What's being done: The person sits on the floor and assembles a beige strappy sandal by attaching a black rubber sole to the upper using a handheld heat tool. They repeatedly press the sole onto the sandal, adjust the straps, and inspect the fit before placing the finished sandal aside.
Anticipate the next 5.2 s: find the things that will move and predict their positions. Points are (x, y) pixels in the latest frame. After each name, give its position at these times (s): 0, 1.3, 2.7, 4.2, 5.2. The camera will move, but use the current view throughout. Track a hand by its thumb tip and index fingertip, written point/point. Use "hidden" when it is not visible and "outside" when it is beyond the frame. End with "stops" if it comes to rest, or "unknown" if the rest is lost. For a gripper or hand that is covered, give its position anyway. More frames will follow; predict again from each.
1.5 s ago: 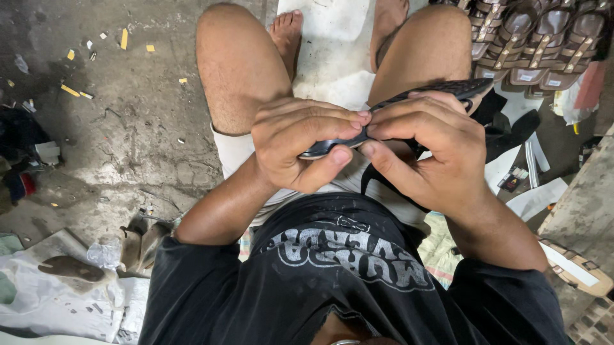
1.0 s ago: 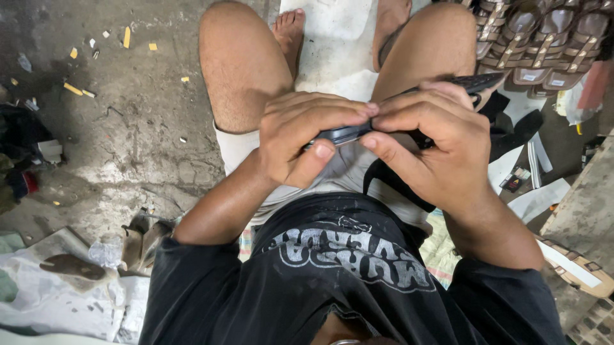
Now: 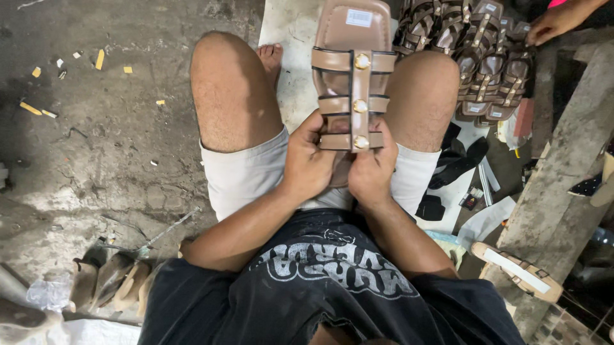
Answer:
beige strappy sandal with black sole: (353, 91) (326, 141) (326, 121) (332, 148) (339, 155)
black-handled hand tool: (382, 186) (382, 186) (382, 186) (394, 165) (372, 185)
left hand: (346, 135)/(347, 118) (319, 100)/(313, 58) (319, 97)/(285, 50) (339, 144)/(329, 89) (333, 198)/(339, 108)
right hand: (361, 132)/(357, 134) (344, 171)/(343, 171) (337, 172)/(342, 159) (382, 195)/(382, 163) (353, 204)/(352, 199)

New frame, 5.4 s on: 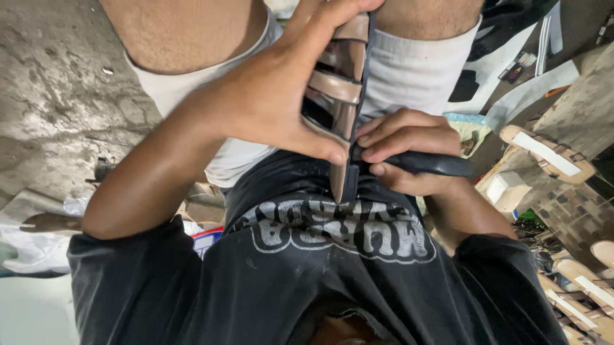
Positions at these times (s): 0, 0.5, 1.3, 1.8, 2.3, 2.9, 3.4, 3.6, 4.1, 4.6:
beige strappy sandal with black sole: (345, 98) (346, 96) (355, 95) (338, 89) (353, 86) (361, 100) (373, 58) (382, 60) (387, 74) (385, 88)
black-handled hand tool: (414, 161) (416, 146) (445, 129) (423, 132) (463, 123) (488, 128) (464, 116) (473, 120) (491, 119) (519, 107)
left hand: (339, 153)/(360, 7) (340, 146)/(369, 13) (350, 126)/(380, 16) (347, 136)/outside (349, 127)/outside (363, 136)/outside (370, 103)/outside (389, 111)/(400, 10) (394, 113)/(405, 39) (404, 118)/(408, 79)
right hand: (371, 161)/(370, 152) (370, 152)/(368, 142) (388, 133)/(387, 118) (381, 142)/(378, 126) (400, 132)/(398, 112) (416, 145)/(415, 127) (412, 120)/(414, 101) (424, 121)/(426, 101) (430, 127)/(429, 105) (455, 125)/(452, 100)

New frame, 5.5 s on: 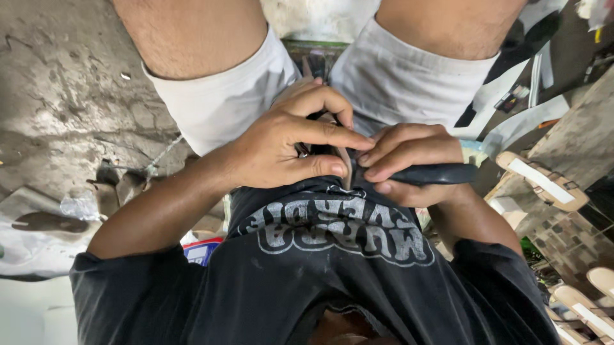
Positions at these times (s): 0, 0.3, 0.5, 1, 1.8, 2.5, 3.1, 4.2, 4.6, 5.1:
beige strappy sandal with black sole: (331, 134) (325, 130) (328, 136) (338, 95) (348, 103) (348, 102) (352, 102) (355, 117) (357, 123) (353, 127)
black-handled hand tool: (418, 174) (423, 174) (433, 168) (396, 181) (424, 165) (414, 186) (428, 163) (420, 159) (432, 151) (432, 147)
left hand: (342, 179)/(367, 147) (350, 188)/(373, 155) (359, 178)/(370, 137) (345, 150)/(313, 11) (352, 168)/(353, 71) (344, 182)/(361, 108) (350, 164)/(366, 117) (347, 169)/(374, 74) (346, 133)/(381, 45) (347, 122)/(380, 39)
right hand: (379, 180)/(376, 171) (382, 182)/(381, 174) (380, 182)/(380, 164) (350, 180)/(380, 145) (378, 176)/(377, 163) (369, 188)/(369, 180) (381, 175)/(380, 161) (371, 180)/(369, 170) (383, 159)/(385, 147) (381, 148)/(380, 135)

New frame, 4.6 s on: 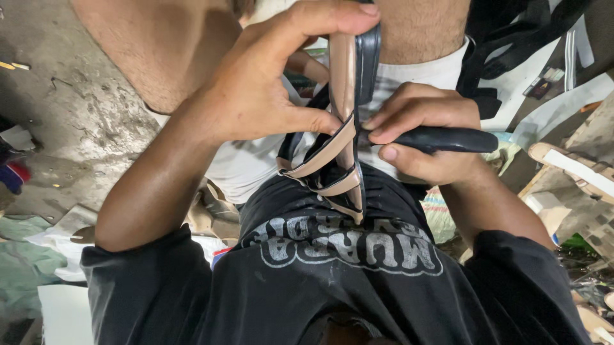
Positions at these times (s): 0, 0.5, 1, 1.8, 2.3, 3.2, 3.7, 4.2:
beige strappy sandal with black sole: (343, 117) (340, 121) (341, 125) (342, 128) (326, 82) (345, 10) (328, 85) (317, 70)
black-handled hand tool: (430, 139) (429, 134) (439, 114) (438, 93) (393, 145) (429, 157) stops
left hand: (337, 128)/(354, 31) (337, 117)/(353, 25) (347, 108)/(360, 27) (351, 113)/(364, 35) (347, 97)/outside (345, 85)/outside (311, 31)/outside outside
right hand: (380, 152)/(380, 139) (376, 140)/(373, 126) (386, 128)/(384, 114) (375, 125)/(370, 109) (390, 153)/(385, 115) (347, 142)/(352, 111) (359, 130)/(352, 115) (354, 127)/(330, 107)

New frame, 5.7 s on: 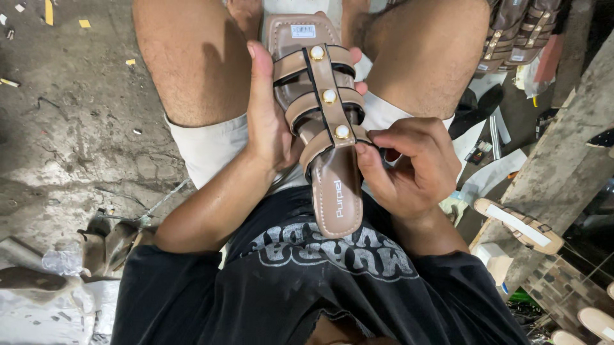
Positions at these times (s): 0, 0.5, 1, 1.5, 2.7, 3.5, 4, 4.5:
beige strappy sandal with black sole: (321, 120) (325, 121) (323, 115) (314, 92) (324, 105) (320, 101) (313, 90) (341, 76)
left hand: (243, 45)/(346, 52) (247, 46)/(349, 48) (251, 43)/(341, 45) (233, 39)/(254, 12) (260, 33)/(327, 37) (254, 40)/(335, 36) (191, 28)/(272, 9) (310, 128)/(289, 97)
right hand: (357, 141)/(383, 136) (346, 147)/(384, 134) (359, 140)/(381, 135) (349, 148)/(349, 138) (316, 144)/(322, 150) (301, 147)/(302, 142) (347, 176)/(338, 131) (354, 164)/(350, 119)

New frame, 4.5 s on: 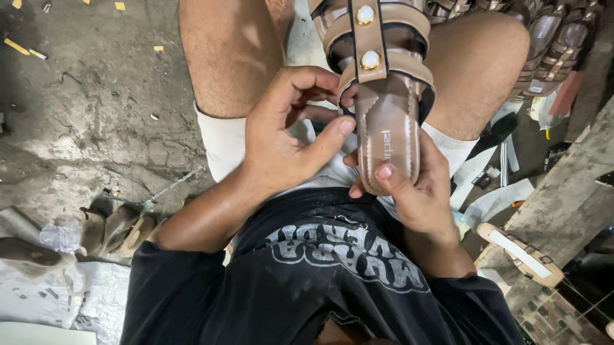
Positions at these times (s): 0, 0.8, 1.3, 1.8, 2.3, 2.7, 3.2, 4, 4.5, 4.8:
beige strappy sandal with black sole: (382, 77) (389, 64) (395, 71) (392, 65) (388, 71) (393, 64) (389, 64) (379, 73) (387, 75) (392, 85)
left hand: (344, 123)/(330, 90) (352, 115)/(341, 72) (348, 114)/(340, 69) (350, 116)/(339, 66) (349, 111)/(339, 71) (346, 110)/(337, 66) (344, 102)/(342, 67) (351, 98)/(344, 62) (340, 83)/(348, 53) (339, 88)/(356, 62)
right hand: (383, 164)/(380, 121) (369, 177)/(374, 130) (353, 191)/(379, 133) (363, 187)/(385, 123) (351, 190)/(370, 133) (350, 184)/(372, 128) (346, 182)/(367, 132) (370, 180)/(369, 124) (371, 171)/(368, 119) (371, 182)/(370, 125)

